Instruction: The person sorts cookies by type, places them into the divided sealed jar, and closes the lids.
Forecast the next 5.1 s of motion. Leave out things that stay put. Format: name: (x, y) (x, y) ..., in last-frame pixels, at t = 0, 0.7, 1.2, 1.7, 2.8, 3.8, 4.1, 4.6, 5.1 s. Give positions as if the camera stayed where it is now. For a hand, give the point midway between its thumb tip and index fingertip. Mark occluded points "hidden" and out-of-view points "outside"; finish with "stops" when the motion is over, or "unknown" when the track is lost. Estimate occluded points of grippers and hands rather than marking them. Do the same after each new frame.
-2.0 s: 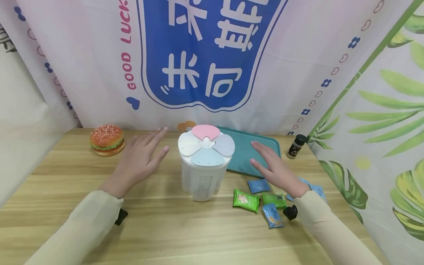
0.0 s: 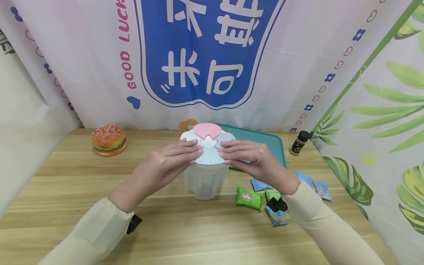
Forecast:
light blue flip lid of the jar: (209, 155) (210, 147) (211, 140) stops
blue cookie packet: (276, 216) (276, 216) (276, 216) (276, 216) (276, 216) (274, 215) (275, 216) (276, 212) (267, 181)
left hand: (191, 159) (195, 156) (194, 150) stops
right hand: (219, 160) (218, 149) (218, 139) (216, 135) (248, 162) (266, 210) (267, 210) (269, 206) (263, 177)

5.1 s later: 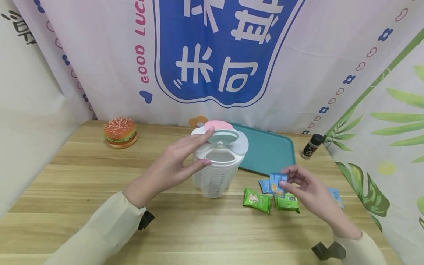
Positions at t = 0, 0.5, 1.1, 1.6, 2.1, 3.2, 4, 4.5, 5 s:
blue cookie packet: (278, 184) (252, 149) (220, 154) (219, 160) hidden (214, 187) stops
right hand: (273, 180) (251, 145) (222, 153) (221, 162) (221, 164) (241, 160) (304, 183) (304, 190) (305, 193)

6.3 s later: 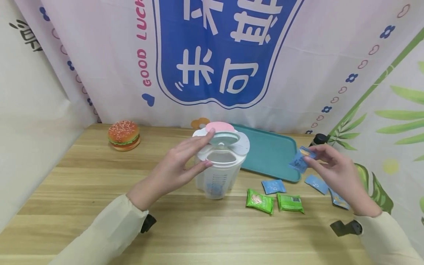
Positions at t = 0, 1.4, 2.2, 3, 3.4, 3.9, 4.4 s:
blue cookie packet: (302, 160) (227, 151) (219, 160) (214, 188) stops
right hand: (300, 157) (230, 149) (219, 164) (229, 162) (255, 173) (262, 187) (259, 188)

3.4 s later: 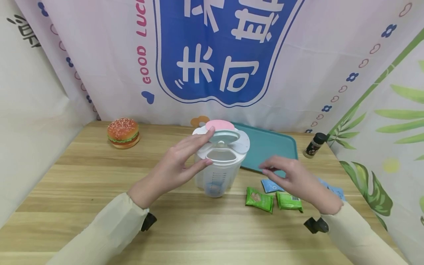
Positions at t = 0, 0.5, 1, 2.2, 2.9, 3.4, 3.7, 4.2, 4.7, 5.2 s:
blue cookie packet: (272, 185) (267, 185) (266, 185) (264, 185) (274, 162) (272, 142) (252, 141) (228, 146) (221, 156) (218, 170)
right hand: (255, 171) (261, 186) (258, 187) (259, 181) (271, 159) (275, 142) (257, 140) (232, 143) (224, 157) (222, 164)

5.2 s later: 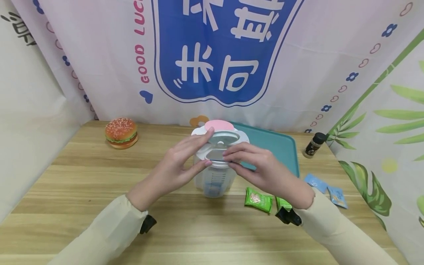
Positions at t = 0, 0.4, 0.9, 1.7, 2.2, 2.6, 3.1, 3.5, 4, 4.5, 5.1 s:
blue cookie packet: (217, 171) (215, 183) stops
blue cookie packet: (337, 197) (337, 197) (337, 197) (337, 197) (336, 196) (337, 197) (340, 200) (341, 201) (338, 181) (303, 146) (268, 134)
right hand: (221, 165) (221, 165) (224, 162) (310, 164) (332, 187) (331, 189) (333, 193) (333, 193) (332, 174) (303, 142) (273, 131)

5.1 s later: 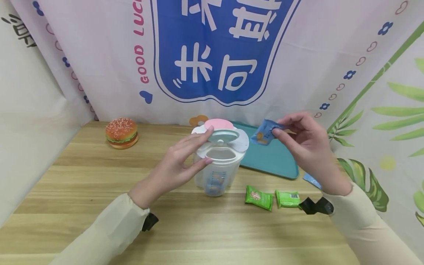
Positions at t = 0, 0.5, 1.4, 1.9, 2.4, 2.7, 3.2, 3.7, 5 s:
blue cookie packet: (266, 132) (232, 143) (222, 157) (218, 168) (215, 178) stops
blue cookie packet: (311, 180) (311, 180) (311, 180) (311, 180) (311, 180) (311, 180) (311, 180) (311, 180) (320, 184)
right hand: (272, 129) (238, 140) (223, 158) (221, 161) (221, 161) (224, 159) (268, 151) (307, 166) (312, 178)

